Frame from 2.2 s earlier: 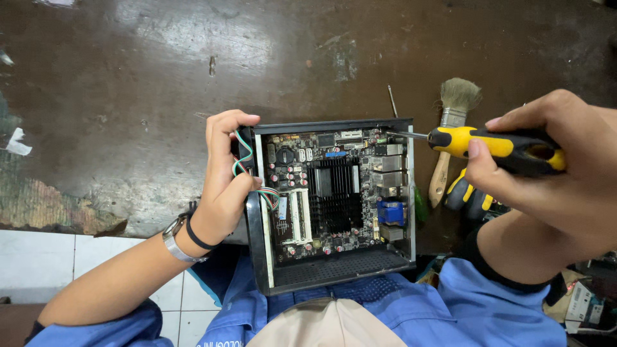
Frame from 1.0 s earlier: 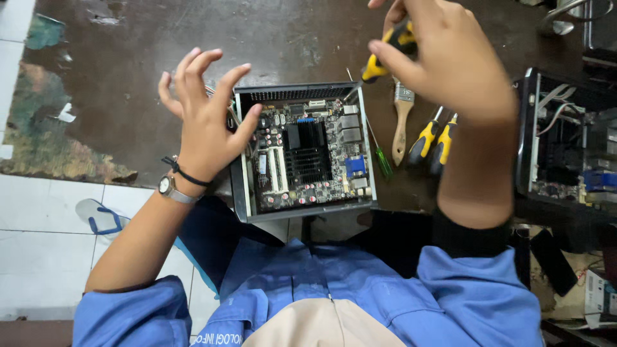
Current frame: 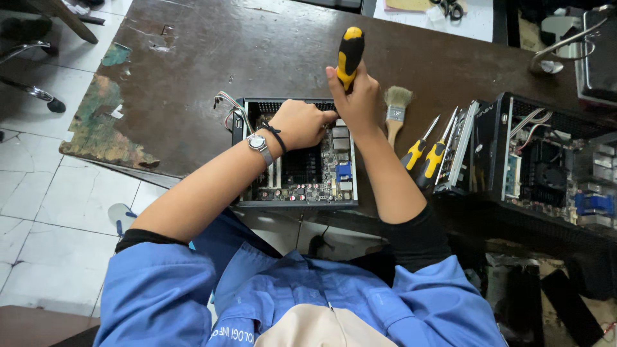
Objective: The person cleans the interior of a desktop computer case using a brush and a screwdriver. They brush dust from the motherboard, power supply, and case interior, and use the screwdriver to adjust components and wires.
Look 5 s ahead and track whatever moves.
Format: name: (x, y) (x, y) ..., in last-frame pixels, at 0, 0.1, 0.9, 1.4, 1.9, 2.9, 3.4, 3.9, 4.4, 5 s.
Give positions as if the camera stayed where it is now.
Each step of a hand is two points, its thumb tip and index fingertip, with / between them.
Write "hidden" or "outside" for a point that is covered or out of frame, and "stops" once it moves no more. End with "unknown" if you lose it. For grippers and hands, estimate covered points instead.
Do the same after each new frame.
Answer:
large yellow and black screwdriver: (347, 66) (348, 67) (452, 76) (370, 113) (338, 103) stops
wooden-handled paintbrush: (394, 120) (394, 120) (394, 120) (394, 120) (394, 120) (416, 87) (347, 108) (350, 125) (329, 142) (320, 154)
left hand: (323, 128)/(333, 119) (323, 128)/(334, 119) (272, 168)/(271, 143) (290, 208)/(281, 201) (291, 209)/(274, 206) (292, 213)/(264, 210) (289, 207)/(266, 205) (290, 208)/(262, 207) (290, 212)/(261, 215) (292, 211)/(261, 215)
right hand: (330, 71)/(341, 67) (330, 72)/(340, 68) (443, 56)/(462, 46) (366, 117)/(381, 101) (401, 118)/(417, 105) (417, 106)/(419, 76) (331, 104)/(335, 109) (326, 120)/(331, 132) (312, 143)/(318, 149) (303, 149)/(311, 161)

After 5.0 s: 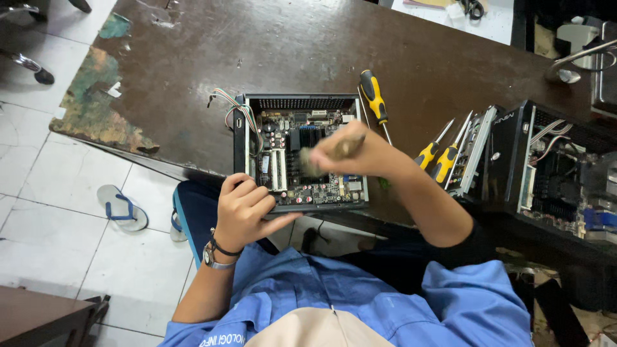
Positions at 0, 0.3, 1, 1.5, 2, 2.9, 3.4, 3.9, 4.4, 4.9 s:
wooden-handled paintbrush: (333, 151) (333, 148) (380, 93) (311, 137) (302, 143) (307, 134) (306, 157) (339, 171) (380, 147) (357, 152)
right hand: (314, 145)/(321, 158) (315, 155)/(317, 167) (349, 115)/(345, 101) (305, 160)/(302, 156) (307, 167)/(308, 163) (307, 155)/(305, 163) (300, 173)/(303, 176) (325, 183)/(327, 184) (346, 151)/(347, 159) (335, 161)/(334, 167)

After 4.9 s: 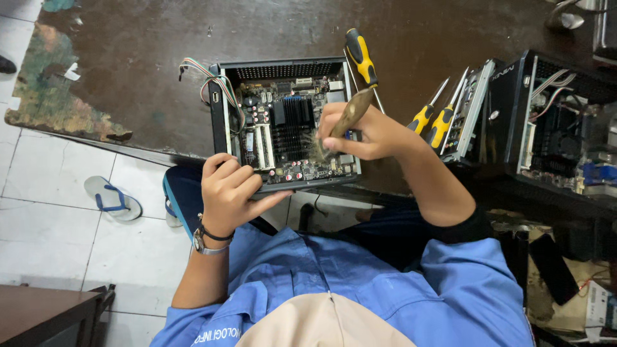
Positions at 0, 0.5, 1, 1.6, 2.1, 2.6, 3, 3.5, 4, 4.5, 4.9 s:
wooden-handled paintbrush: (342, 123) (342, 128) (331, 104) (334, 97) (316, 142) (314, 101) (294, 130) (321, 131) (330, 137) (307, 154) (337, 173)
right hand: (322, 136)/(322, 142) (323, 140)/(324, 145) (312, 106)/(312, 104) (313, 109)/(315, 112) (304, 147)/(321, 148) (304, 122)/(328, 124) (296, 151)/(314, 149) (309, 149)/(315, 150) (314, 158)/(326, 154) (282, 168)/(287, 157) (325, 172)/(331, 172)

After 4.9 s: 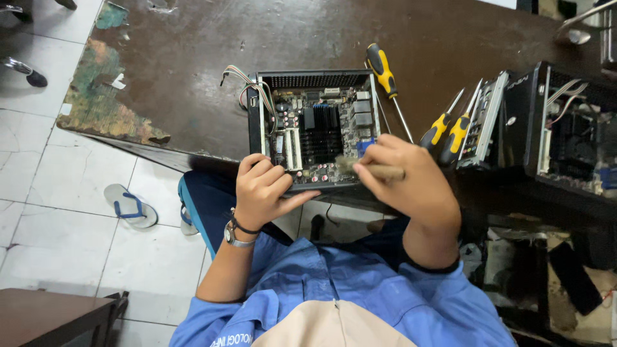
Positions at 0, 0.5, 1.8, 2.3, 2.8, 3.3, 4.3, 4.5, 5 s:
wooden-handled paintbrush: (369, 170) (316, 140) (310, 121) (314, 115) (324, 111) (346, 75) (308, 78) (299, 93) (299, 97)
right hand: (358, 169)/(364, 168) (296, 133)/(302, 136) (294, 121)/(302, 135) (297, 115)/(302, 122) (298, 102)/(307, 107) (320, 80)/(321, 62) (293, 77)/(298, 76) (283, 95)/(282, 92) (284, 101)/(283, 99)

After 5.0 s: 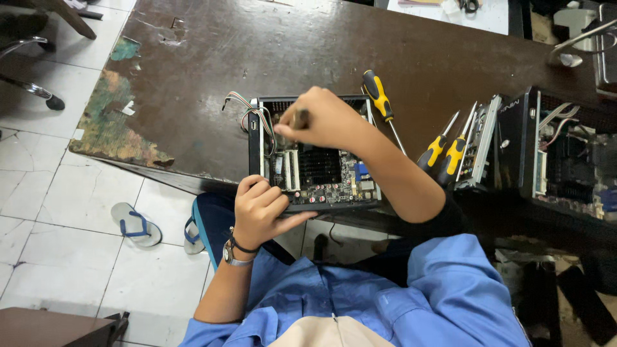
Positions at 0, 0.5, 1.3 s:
wooden-handled paintbrush: (295, 124) (349, 97) (348, 97)
bundle of multicolored wires: (254, 109) (254, 109) (294, 153)
left hand: (313, 209)/(280, 210) (309, 217)/(287, 205) (313, 196)/(295, 159)
right hand: (281, 128)/(280, 126) (331, 114)/(325, 108) (333, 109)/(324, 104)

